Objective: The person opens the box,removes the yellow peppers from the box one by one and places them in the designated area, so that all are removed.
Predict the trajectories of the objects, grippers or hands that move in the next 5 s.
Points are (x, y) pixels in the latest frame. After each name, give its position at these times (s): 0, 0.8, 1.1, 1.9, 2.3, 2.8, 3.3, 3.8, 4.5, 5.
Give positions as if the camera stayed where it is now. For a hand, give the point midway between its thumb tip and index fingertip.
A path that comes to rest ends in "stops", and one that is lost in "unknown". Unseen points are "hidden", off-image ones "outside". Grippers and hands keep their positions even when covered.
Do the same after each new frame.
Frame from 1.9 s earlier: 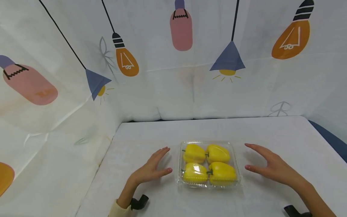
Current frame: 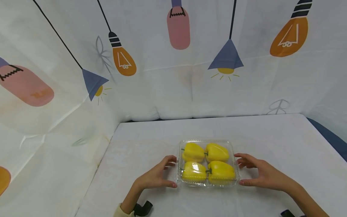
right hand: (238, 170) (239, 170) (238, 170) (238, 170) (238, 170) (238, 170) (239, 171) (243, 185) (243, 193) (242, 192)

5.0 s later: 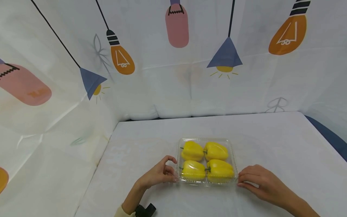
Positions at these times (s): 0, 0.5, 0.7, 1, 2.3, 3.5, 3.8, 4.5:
clear plastic clamshell box: (207, 162) (207, 161) (207, 161) (207, 159) (206, 150) stops
right hand: (242, 190) (243, 184) (244, 181) (247, 169) (237, 123) (227, 135) (227, 136) (228, 138)

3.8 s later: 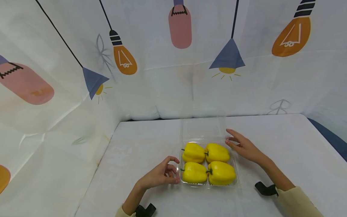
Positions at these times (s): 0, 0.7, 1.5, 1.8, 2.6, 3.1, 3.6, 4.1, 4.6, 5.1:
yellow bell pepper: (222, 173) (222, 173) (222, 173) (222, 173) (222, 173) (222, 173) (223, 173) (222, 173) (224, 171) (231, 166)
right hand: (229, 138) (230, 140) (232, 151) (231, 157) (224, 172) (222, 174) (221, 175) (223, 173) (227, 171) (234, 167)

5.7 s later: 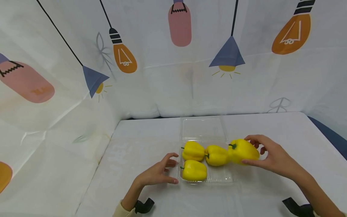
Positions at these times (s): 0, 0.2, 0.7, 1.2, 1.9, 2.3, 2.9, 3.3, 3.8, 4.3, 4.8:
yellow bell pepper: (243, 152) (247, 150) (251, 148) (252, 149) (251, 150) stops
right hand: (247, 153) (251, 151) (255, 148) (256, 148) (253, 147) (254, 147) (257, 145) (259, 144) (250, 147) (238, 153) (227, 158)

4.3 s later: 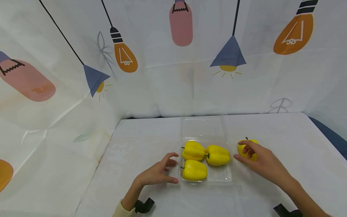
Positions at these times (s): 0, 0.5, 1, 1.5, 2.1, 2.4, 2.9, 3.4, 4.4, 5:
right hand: (239, 153) (228, 158) (217, 163) (208, 168) (201, 172) (197, 173) stops

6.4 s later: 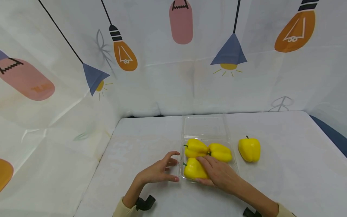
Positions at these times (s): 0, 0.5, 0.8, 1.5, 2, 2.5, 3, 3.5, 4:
yellow bell pepper: (197, 169) (196, 168) (197, 168) (198, 166) (200, 166) (210, 159) (222, 151) (234, 146) (245, 141)
right hand: (198, 172) (198, 171) (199, 170) (199, 164) (202, 165) (213, 159) (227, 152) (239, 146) (252, 141)

